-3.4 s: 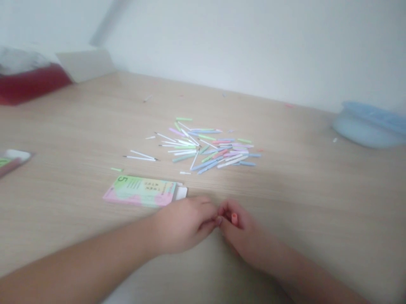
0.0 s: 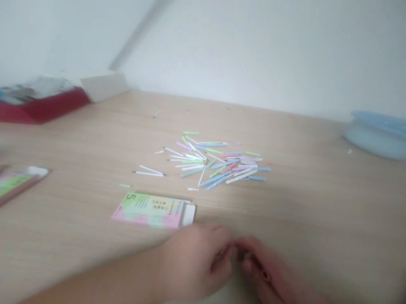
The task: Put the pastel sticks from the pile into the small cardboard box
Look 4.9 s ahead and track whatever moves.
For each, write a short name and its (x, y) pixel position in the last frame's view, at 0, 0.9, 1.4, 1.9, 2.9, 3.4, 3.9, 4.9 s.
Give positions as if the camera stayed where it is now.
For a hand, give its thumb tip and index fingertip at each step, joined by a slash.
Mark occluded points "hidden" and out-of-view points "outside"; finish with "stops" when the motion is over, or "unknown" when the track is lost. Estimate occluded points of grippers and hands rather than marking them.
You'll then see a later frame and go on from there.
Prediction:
pile of pastel sticks: (216, 164) (216, 164) (216, 164) (211, 162) (204, 159) (208, 158) stops
long blue pen: (219, 182) (219, 182) (219, 182) (200, 188) stops
coral pink pen barrel: (261, 270) hidden hidden hidden hidden hidden (243, 182) (258, 230)
blue pen barrel: hidden hidden hidden hidden (214, 192) (227, 200) stops
left hand: (225, 258)/(225, 260) (224, 241)/(223, 247) (229, 257)/(222, 261) (228, 259)/(220, 263) (232, 258)/(226, 262) (232, 260)/(226, 261) (231, 260)/(228, 260) (227, 229)/(226, 234)
right hand: (242, 265)/(228, 258) (249, 218)/(244, 219) (247, 175)/(250, 168) (237, 167)/(234, 169) (219, 171)/(213, 175) (223, 174)/(224, 178) (232, 178)/(228, 175) (233, 227)/(233, 234)

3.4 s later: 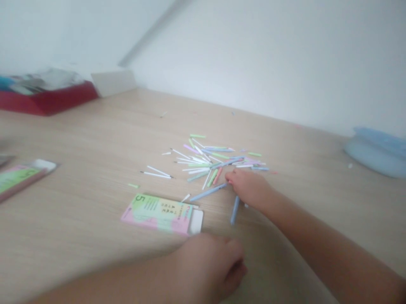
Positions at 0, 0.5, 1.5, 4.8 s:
coral pink pen barrel: hidden (251, 191) (266, 240) hidden
left hand: (240, 269)/(233, 270) (239, 269)/(235, 268) (235, 237)/(233, 242) (230, 237)/(245, 232)
right hand: (230, 180)/(230, 184) (241, 186)/(235, 182) (240, 235)/(238, 242) unknown

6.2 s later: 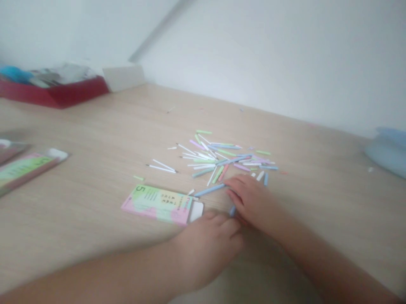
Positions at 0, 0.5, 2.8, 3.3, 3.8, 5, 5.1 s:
small pastel cardboard box: (160, 203) (160, 203) hidden (212, 218) (215, 213) (219, 211) (221, 212)
long blue pen: (210, 190) hidden hidden (225, 298) (284, 254) (285, 270) (260, 241)
right hand: (229, 192)/(225, 188) (203, 185)/(198, 180) unknown

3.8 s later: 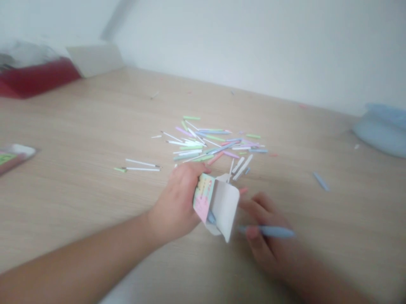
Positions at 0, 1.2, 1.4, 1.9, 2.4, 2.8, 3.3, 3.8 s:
small pastel cardboard box: (203, 198) (208, 196) (210, 197) (215, 200) (211, 177) (194, 145) (206, 162) (198, 159)
long blue pen: (268, 231) (265, 245) (244, 221) (239, 221) hidden hidden hidden hidden
left hand: (216, 203)/(211, 173) (210, 204)/(215, 179) (212, 204)/(215, 180) (212, 207)/(216, 180) (211, 190)/(207, 164) (198, 158)/(187, 140) (202, 179)/(200, 145) (204, 178)/(193, 148)
right hand: (241, 224)/(230, 206) (258, 245)/(269, 222) (259, 230)/(267, 233) (238, 243)/(236, 206) outside (107, 261)/(120, 220) (75, 216)/(74, 197) unknown

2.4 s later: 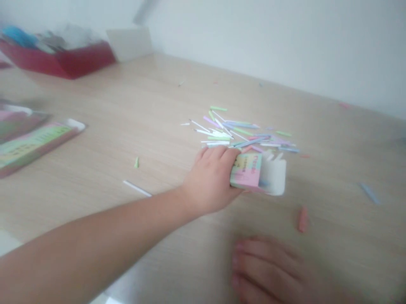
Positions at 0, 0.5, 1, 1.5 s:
small pastel cardboard box: (238, 170) (226, 135) (238, 153) (230, 148)
left hand: (242, 182)/(240, 156) (241, 148)/(230, 129) (244, 170)/(249, 133) (247, 169)/(238, 137)
right hand: (242, 291)/(219, 281) (149, 229)/(156, 197) (118, 187)/(116, 171) unknown

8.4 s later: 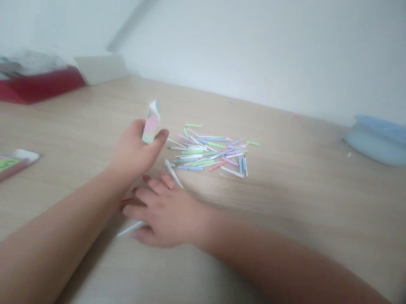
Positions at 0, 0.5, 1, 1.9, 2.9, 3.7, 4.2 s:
small pastel cardboard box: (151, 126) (138, 120) (141, 119) (133, 157) stops
pile of pastel sticks: (209, 154) (209, 154) (209, 154) (212, 148) (210, 148) (201, 149) (202, 149)
white pen refill: (132, 228) (140, 204) (146, 187) hidden hidden hidden hidden
left hand: (165, 130)/(155, 129) (153, 124)/(144, 130) (155, 126)/(144, 130) (188, 171)/(187, 154) (202, 183)/(208, 172) (194, 179)/(200, 176) (191, 182)/(189, 186)
right hand: (131, 234)/(123, 208) (118, 217)/(120, 213) (164, 190)/(150, 185) (220, 193)/(222, 164) (266, 183)/(272, 163) (215, 174)/(209, 157) (221, 166)/(212, 152)

